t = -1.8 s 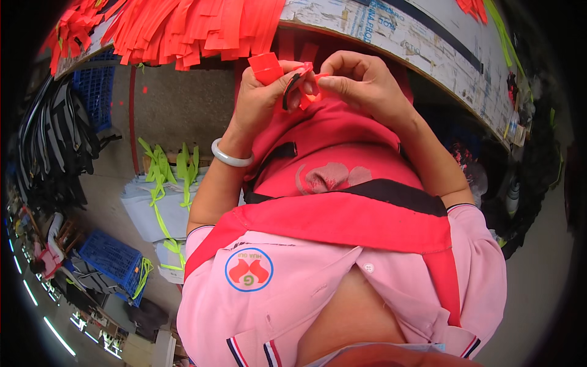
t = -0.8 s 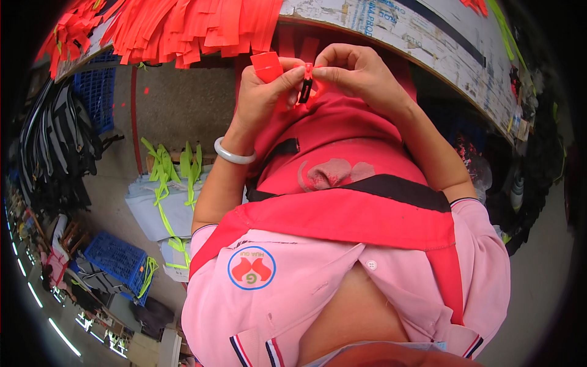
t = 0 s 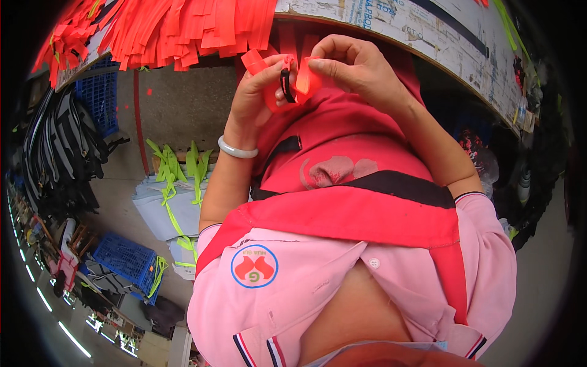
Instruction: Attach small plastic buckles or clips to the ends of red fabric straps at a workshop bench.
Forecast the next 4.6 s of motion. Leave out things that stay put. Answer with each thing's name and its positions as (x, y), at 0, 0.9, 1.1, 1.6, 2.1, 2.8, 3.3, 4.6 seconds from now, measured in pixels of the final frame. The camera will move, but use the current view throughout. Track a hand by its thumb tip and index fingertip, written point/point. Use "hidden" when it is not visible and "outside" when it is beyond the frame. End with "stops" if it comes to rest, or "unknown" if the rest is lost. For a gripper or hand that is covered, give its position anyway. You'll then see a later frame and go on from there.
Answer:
bunch of red straps: (255, 64) (286, 49) (292, 44) (331, 16) (322, 16) (307, 23) (305, 22) (289, 34)
red fabric strap: (305, 81) (324, 81) (331, 77) (372, 52) (364, 54) (353, 56) (352, 58) (343, 65)
black plastic clip: (287, 85) (313, 82) (322, 77) (365, 55) (352, 55) (346, 56) (342, 55) (326, 65)
yellow-handled awl: hidden (521, 115) (521, 115) (497, 87) (417, 70) (398, 60) (391, 62) (391, 74)
left hand: (276, 65)/(292, 64) (311, 54)/(313, 53) (319, 52)/(319, 52) (357, 28)/(358, 32) (345, 28)/(351, 33) (336, 31)/(343, 33) (337, 32)/(344, 33) (326, 46)/(329, 44)
right hand: (316, 64)/(315, 66) (501, 87)/(500, 89) (512, 110)/(514, 113) (501, 75)/(494, 69) (409, 83)/(390, 68) (395, 74)/(372, 66) (388, 75)/(368, 67) (399, 86)/(382, 80)

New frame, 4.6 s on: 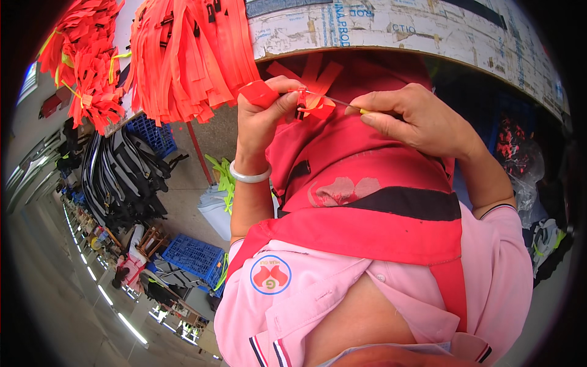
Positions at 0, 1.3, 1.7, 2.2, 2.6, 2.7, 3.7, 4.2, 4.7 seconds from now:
bunch of red straps: (259, 94) (256, 97) (262, 88) (275, 82) (271, 85) (275, 83) (274, 96) (264, 96) (264, 98)
red fabric strap: (318, 105) (317, 105) (322, 101) (328, 101) (327, 101) (330, 100) (314, 107) (306, 108) (309, 111)
black plastic clip: (301, 111) (304, 110) (308, 102) (315, 101) (315, 102) (320, 99) (320, 107) (308, 111) (309, 116)
yellow-handled awl: (358, 109) (344, 110) (372, 90) (529, 58) (530, 72) stops
left hand: (295, 92)/(300, 87) (284, 89)/(294, 84) (291, 81)/(300, 77) (300, 78)/(310, 77) (300, 81)/(309, 77) (304, 78)/(314, 75) (301, 95)/(310, 87) (290, 94)/(301, 89) (290, 96)/(303, 91)
right hand: (370, 118)/(358, 112) (349, 123)/(342, 112) (388, 102)/(380, 94) (525, 54)/(531, 54) (407, 55)/(404, 49) (378, 74)/(375, 65) (316, 93)/(309, 87) (310, 96)/(311, 96) (308, 100)/(315, 102)

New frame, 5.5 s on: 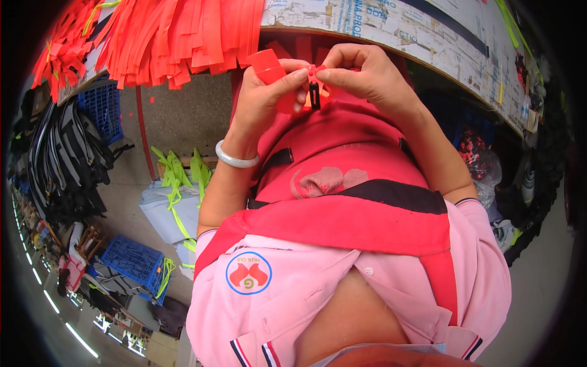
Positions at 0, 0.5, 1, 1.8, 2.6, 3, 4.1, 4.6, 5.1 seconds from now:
bunch of red straps: (267, 67) (265, 68) (262, 72) (268, 74) (280, 86) (280, 88) (289, 86) (306, 46) hidden
red fabric strap: (317, 88) (314, 92) (315, 94) (306, 91) (308, 97) (305, 101) (313, 81) (337, 81) (336, 80)
black plastic clip: (315, 95) (306, 95) (309, 98) (316, 88) (318, 96) (317, 97) (314, 100) (338, 63) (334, 54)
left hand: (301, 70)/(309, 67) (291, 70)/(307, 69) (293, 75)/(302, 71) (302, 77)/(309, 71) (314, 83)/(318, 75) (312, 83)/(316, 74) (315, 81)/(320, 79) (330, 47)/(340, 48) (333, 43)/(341, 39)
right hand: (324, 73)/(326, 78) (317, 76)/(321, 77) (319, 79)/(326, 80) (313, 71)/(313, 66) (317, 87)/(315, 75) (316, 87)/(314, 75) (318, 86)/(319, 77) (342, 40)/(342, 45) (337, 29)/(343, 33)

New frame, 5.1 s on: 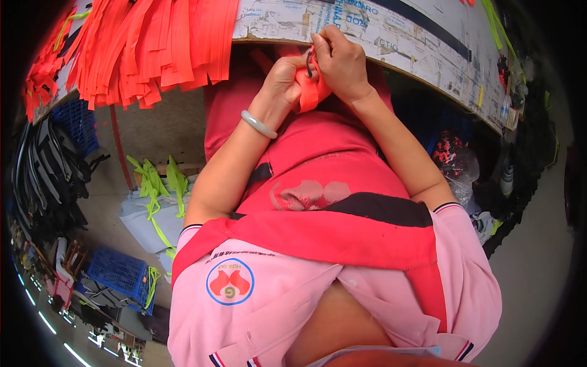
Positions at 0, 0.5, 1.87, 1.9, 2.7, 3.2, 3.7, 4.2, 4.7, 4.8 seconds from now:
bunch of red straps: hidden hidden (287, 54) (286, 53) (264, 74) (226, 58) (229, 84) (215, 76) (242, 82) (269, 93)
red fabric strap: (312, 92) (313, 94) (312, 92) (311, 91) (314, 91) (290, 71) (211, 24) hidden hidden hidden
black plastic clip: (310, 64) (308, 66) (305, 65) (306, 64) (295, 98) (296, 102) hidden hidden hidden hidden
red fabric strap: hidden hidden hidden hidden hidden hidden (254, 132) (260, 96) (270, 106) (274, 86)
left hand: (310, 51)/(318, 47) (313, 57)/(317, 56) (308, 54)/(315, 54) (307, 54)/(314, 53) (300, 71)/(300, 68) (265, 50)/(269, 49) (273, 92)/(262, 60) (245, 76)/(251, 62) (271, 76)/(268, 75) (287, 75)/(284, 74)
right hand: (314, 39)/(321, 42) (312, 44)/(323, 46) (315, 42)/(318, 44) (315, 42)/(318, 44) (313, 80)/(312, 73) (301, 95)/(299, 88) outside (276, 64)/(273, 64) (280, 81)/(287, 81) (281, 74)/(285, 80)

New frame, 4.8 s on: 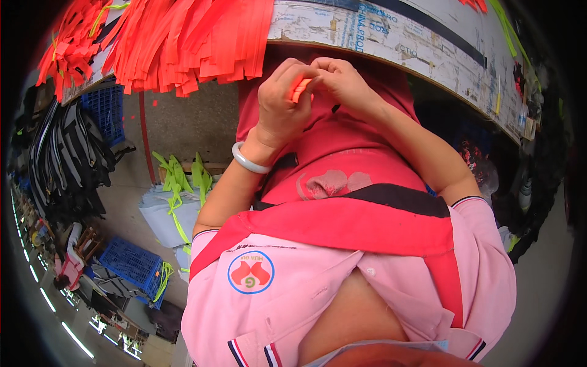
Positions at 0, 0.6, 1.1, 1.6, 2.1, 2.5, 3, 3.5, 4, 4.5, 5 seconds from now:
bunch of red straps: (299, 89) (279, 74) (284, 80) (287, 80) (292, 85) (286, 84) (268, 81) (264, 86) (263, 81) (261, 84) (260, 87)
red fabric strap: (304, 84) (300, 107) (303, 112) (307, 108) (308, 115) (304, 115) (303, 113) (300, 118) (299, 114) (299, 118) (299, 120)
black plastic clip: (336, 108) (345, 95) (344, 82) (342, 82) (333, 93) (326, 89) (320, 98) (312, 111) (323, 99) (315, 108) (315, 110)
left hand: (316, 74)/(313, 72) (306, 71)/(311, 69) (310, 77)/(316, 79) (311, 76)/(318, 70) (315, 85)/(323, 80) (310, 84)/(316, 80) (296, 78)/(305, 77) (295, 85)/(303, 84) (294, 81)/(303, 78) (291, 84)/(300, 84) (290, 86)/(301, 85)
right hand: (310, 74)/(313, 80) (337, 76)/(321, 70) (337, 57)/(322, 61) (338, 63)/(322, 67) (322, 73)/(319, 78) (321, 75)/(325, 79) (323, 76)/(318, 80) (318, 88)/(316, 91) (316, 82)/(312, 82) (314, 91)/(315, 92) (314, 92)/(317, 95)

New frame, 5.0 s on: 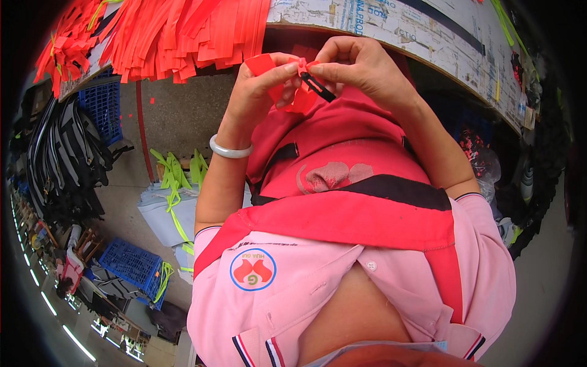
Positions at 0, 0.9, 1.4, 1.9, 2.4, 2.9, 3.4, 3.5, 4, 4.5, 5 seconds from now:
bunch of red straps: (260, 65) (261, 65) (259, 64) (270, 75) (268, 80) (275, 79) (282, 66) (280, 60) (293, 49) (305, 41) (269, 41)
red fabric strap: (302, 98) (298, 97) (297, 95) (296, 96) (296, 99) (298, 102) (301, 102) (302, 101) (342, 78) (341, 78) (315, 55)
black plastic clip: (317, 87) (317, 85) (320, 83) (322, 85) (314, 92) (315, 95) (318, 88) (326, 79) (330, 48) (332, 51) (310, 99)
left hand: (292, 64)/(303, 64) (293, 61)/(302, 60) (291, 61)/(300, 61) (302, 73)/(304, 67) (299, 79)/(303, 68) (302, 77)/(306, 73) (306, 71)/(312, 67) (309, 64)/(315, 61) (332, 42)/(343, 44) (332, 39)/(335, 39) (299, 32)/(304, 32)
right hand: (316, 68)/(320, 72) (314, 67)/(311, 70) (311, 64)/(310, 67) (317, 57)/(309, 56) (306, 78)/(307, 64) (307, 75)/(307, 67) (311, 66)/(311, 62) (317, 58)/(316, 57) (342, 33)/(348, 37) (339, 32)/(343, 39) (315, 86)/(309, 81)

